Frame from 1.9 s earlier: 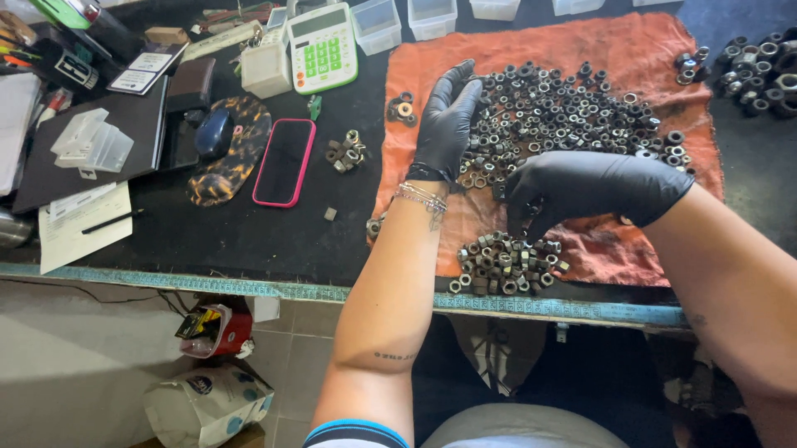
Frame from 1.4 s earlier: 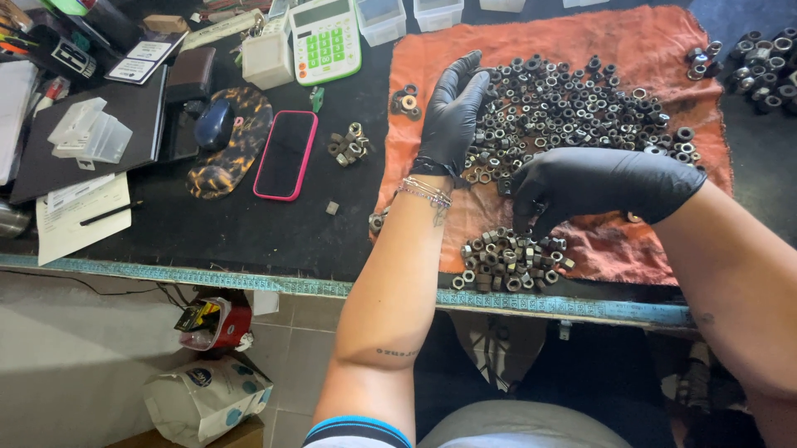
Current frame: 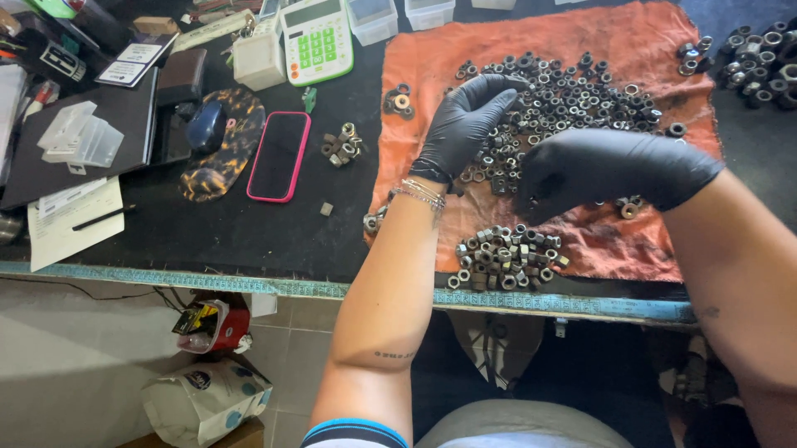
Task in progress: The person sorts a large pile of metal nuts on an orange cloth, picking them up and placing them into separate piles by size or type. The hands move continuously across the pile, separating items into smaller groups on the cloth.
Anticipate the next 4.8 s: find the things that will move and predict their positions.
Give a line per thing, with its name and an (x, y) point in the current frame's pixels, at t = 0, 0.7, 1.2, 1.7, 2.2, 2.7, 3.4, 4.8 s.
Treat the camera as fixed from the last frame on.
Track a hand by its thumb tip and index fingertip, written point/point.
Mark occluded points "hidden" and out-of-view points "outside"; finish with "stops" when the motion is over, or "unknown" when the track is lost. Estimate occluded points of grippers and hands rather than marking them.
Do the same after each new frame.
handful of small metal nuts: hidden hidden hidden hidden (575, 97) (565, 108) (568, 104) outside
left hand: (515, 95)/(525, 84) (515, 94)/(524, 84) (540, 180)/(536, 150) (494, 142)/(520, 111) (527, 156)/(519, 105) (501, 115)/(498, 62) (539, 124)/(544, 91) (537, 148)/(531, 141)
right hand: (536, 217)/(522, 214) (566, 161)/(553, 157) (571, 162)/(565, 153) (583, 125)/(589, 112) (562, 103)/(554, 91) (554, 107)/(550, 109) (525, 116)/(532, 100) outside

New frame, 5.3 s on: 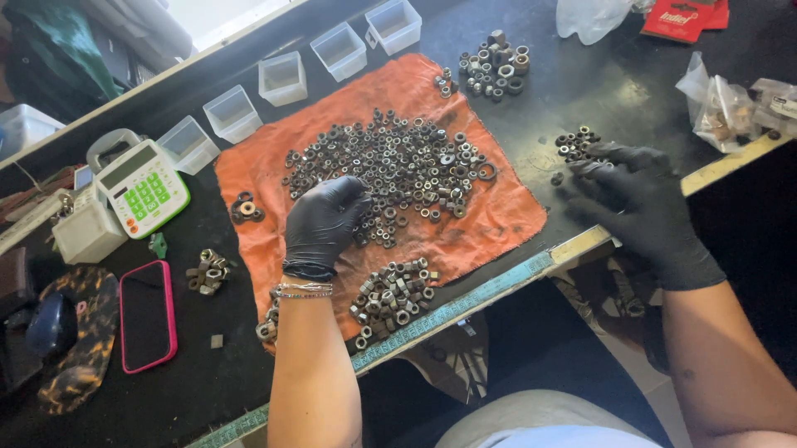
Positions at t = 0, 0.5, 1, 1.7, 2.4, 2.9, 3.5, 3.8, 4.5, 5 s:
few small metal nuts: hidden hidden hidden hidden (447, 146) (435, 142) (423, 168) (430, 165) (449, 155) (630, 158)
left hand: (365, 199)/(362, 196) (374, 202)/(375, 197) (398, 207)/(394, 199) (375, 207)/(369, 174) (389, 218)/(368, 206) (394, 216)/(374, 171) (397, 215)/(378, 170) (387, 217)/(377, 169) (382, 217)/(377, 171) (391, 221)/(375, 178)
right hand: (567, 200)/(571, 174) (561, 202)/(565, 175) (553, 208)/(554, 171) (477, 225)/(463, 212) (431, 174)/(424, 164) (418, 153)/(407, 150) (411, 168)/(413, 164) (400, 171)/(403, 167) (427, 168)/(426, 151) (620, 165)/(629, 143)

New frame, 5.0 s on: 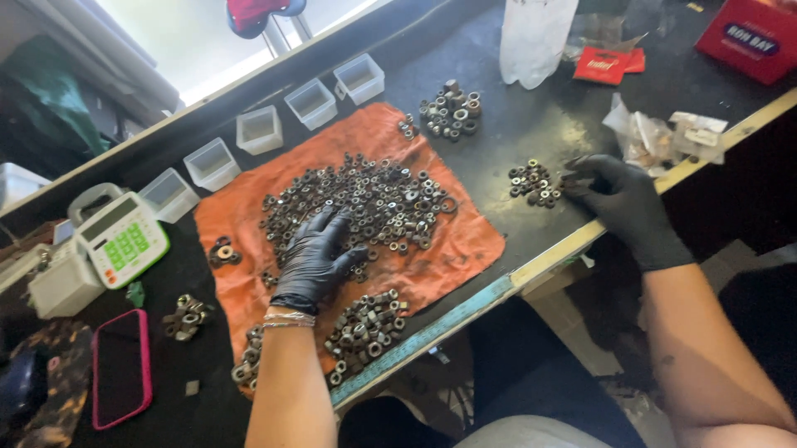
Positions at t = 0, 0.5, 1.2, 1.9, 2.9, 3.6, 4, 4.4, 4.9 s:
large pile of metal nuts: (361, 202) (361, 202) (339, 203) (332, 203) (316, 220) (281, 227) stops
left hand: (365, 252)/(348, 212) (362, 250)/(348, 213) (390, 259)/(382, 211) (359, 241)/(360, 233) (363, 248)/(331, 205) (313, 231)/(319, 218) (330, 237)/(328, 230) (364, 282)/(358, 274) (353, 252)/(350, 247)
right hand: (565, 189)/(571, 169) (561, 190)/(561, 159) (518, 208)/(506, 177) (378, 205)/(362, 189) (384, 230)/(357, 179) (366, 203)/(359, 194) (361, 213)/(349, 205) stops

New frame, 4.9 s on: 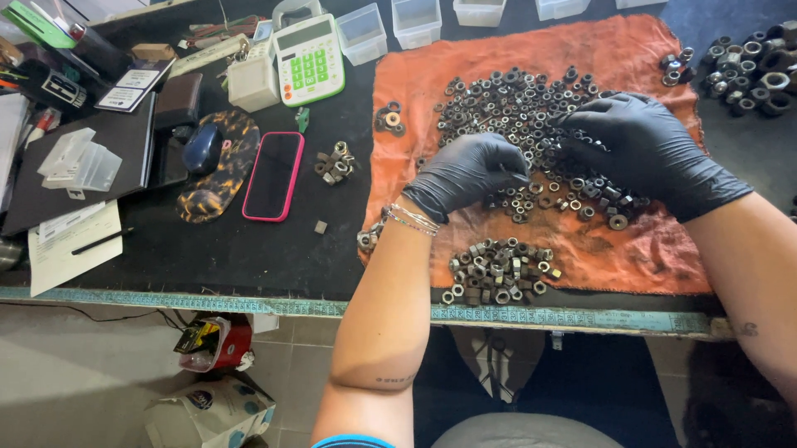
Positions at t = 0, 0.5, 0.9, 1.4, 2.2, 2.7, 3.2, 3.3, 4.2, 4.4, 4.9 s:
handful of small metal nuts: (590, 141) (618, 196) (632, 165) (589, 158) (590, 163) (595, 164) (595, 165) hidden hidden hidden hidden
metal hex nut: hidden hidden hidden hidden (529, 163) (541, 225) (525, 245) hidden hidden hidden hidden
left hand: (526, 187)/(526, 180) (535, 200)/(546, 179) (524, 163)/(537, 154) (519, 159)/(532, 154) (527, 171)/(530, 157) (529, 236)/(546, 228) (519, 248)/(534, 240) (519, 227)/(534, 218) (366, 228)/(373, 198) (414, 209)/(410, 182) (434, 168)/(436, 164)
right hand: (563, 146)/(557, 129) (609, 223)/(593, 211) (618, 179)/(610, 185) (554, 160)/(546, 141) (556, 168)/(548, 151) (558, 169)/(549, 150) (557, 170)/(547, 147) (555, 171)/(551, 156) (560, 172)/(547, 149) stops

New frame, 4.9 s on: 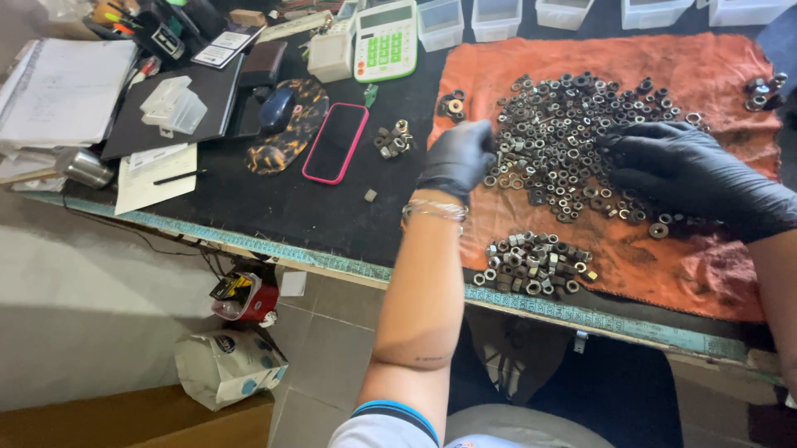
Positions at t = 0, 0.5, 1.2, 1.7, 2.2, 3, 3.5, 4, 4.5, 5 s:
large pile of metal nuts: (575, 137) (575, 137) (593, 127) (593, 130) (595, 133) stops
handful of small metal nuts: hidden hidden hidden hidden hidden hidden (688, 138) (725, 178) (706, 178) hidden
left hand: (486, 157)/(490, 153) (497, 185)/(487, 177) (545, 197)/(547, 143) (550, 205)/(524, 125) (573, 213)/(582, 140) (552, 205)/(564, 131) (543, 197)/(569, 151) (554, 193)/(584, 153) (554, 191)/(577, 150) (550, 193)/(571, 152)
right hand: (614, 178)/(601, 149) (616, 176)/(604, 149) (603, 208)/(606, 132) (635, 213)/(626, 159) (628, 179)/(620, 141) (607, 160)/(606, 147) (647, 158)/(641, 145) (684, 209)/(666, 208) (679, 206)/(653, 212) (656, 170)/(649, 170)

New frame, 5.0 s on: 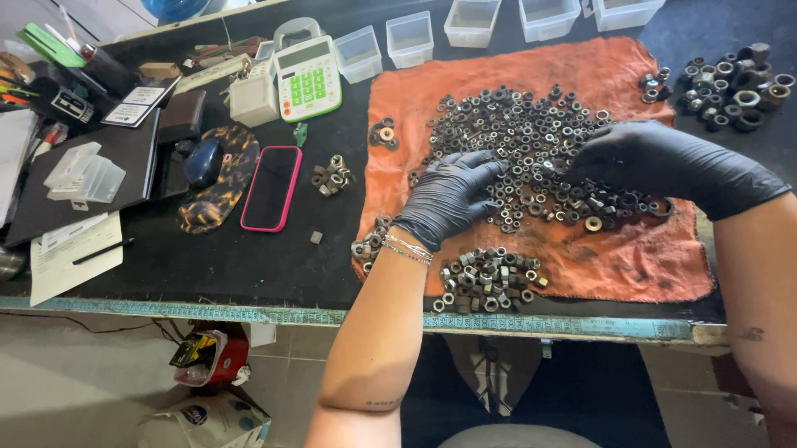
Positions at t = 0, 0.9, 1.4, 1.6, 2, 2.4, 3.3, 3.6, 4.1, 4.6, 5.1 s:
large pile of metal nuts: (529, 152) (516, 147) (517, 145) (519, 146) (530, 149) (528, 149) (511, 145) stops
few shiny metal nuts: hidden hidden hidden hidden hidden hidden hidden (542, 160) (546, 158) (545, 166) (571, 156)
left hand: (493, 208)/(504, 167) (449, 175)/(437, 131) (476, 171)/(445, 128) (503, 176)/(470, 120) (514, 208)/(499, 147) (518, 216)/(509, 155) (465, 167)/(487, 150) (463, 174)/(482, 161) (510, 180)/(517, 160) (510, 170)/(506, 168) (508, 169)/(512, 164)
right hand: (582, 175)/(576, 174) (548, 192)/(527, 161) (544, 205)/(524, 166) (543, 208)/(523, 160) (548, 207)/(540, 142) (564, 193)/(561, 122) (536, 164)/(525, 145) (528, 171)/(521, 162) (528, 171)/(525, 163) (529, 175)/(522, 168) (551, 154)/(549, 149)

